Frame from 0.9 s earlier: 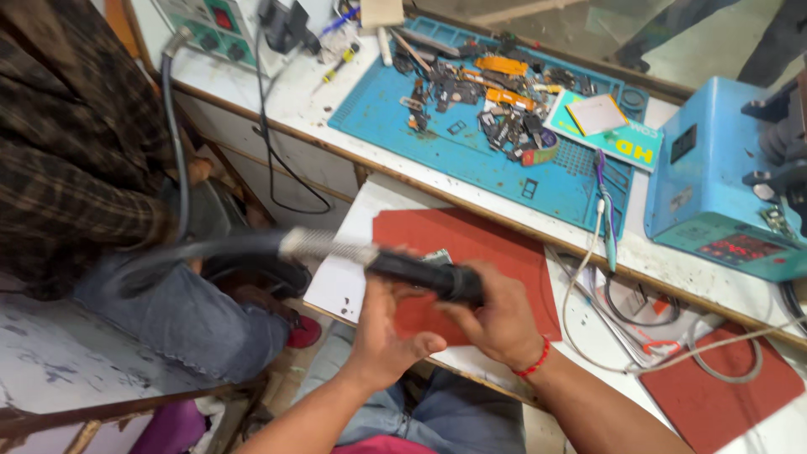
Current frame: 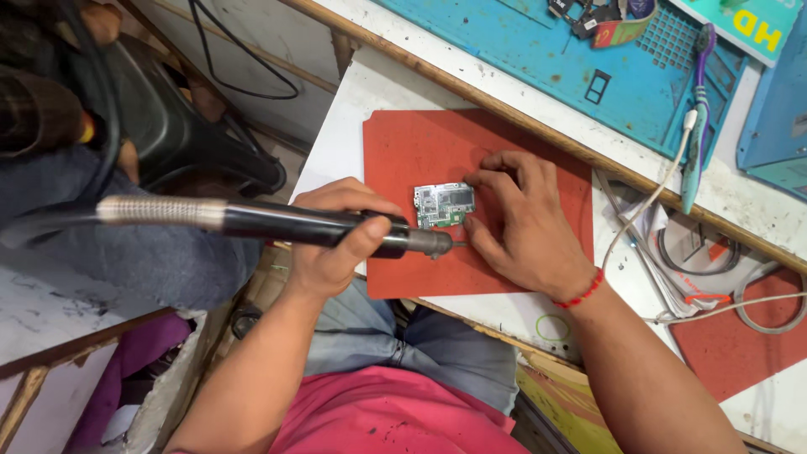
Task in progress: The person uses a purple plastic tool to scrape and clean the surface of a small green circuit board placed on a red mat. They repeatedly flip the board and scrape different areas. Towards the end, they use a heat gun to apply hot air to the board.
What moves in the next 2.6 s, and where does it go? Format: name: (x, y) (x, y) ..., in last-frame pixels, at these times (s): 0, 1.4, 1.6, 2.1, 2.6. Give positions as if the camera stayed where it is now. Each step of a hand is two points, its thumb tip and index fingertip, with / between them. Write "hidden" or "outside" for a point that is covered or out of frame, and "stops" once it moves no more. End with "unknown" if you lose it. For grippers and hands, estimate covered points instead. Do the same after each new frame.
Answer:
black heat gun: (303, 226) (314, 213) (313, 214) (321, 227) (314, 235)
small green circuit board: (444, 204) (452, 211) (448, 225) (454, 219) (450, 218)
left hand: (376, 208)/(383, 203) (397, 207)/(389, 189) (398, 213)/(392, 195) (398, 218)/(392, 195) (397, 226)/(393, 198)
right hand: (472, 222)/(472, 177) (483, 226)/(473, 191) stops

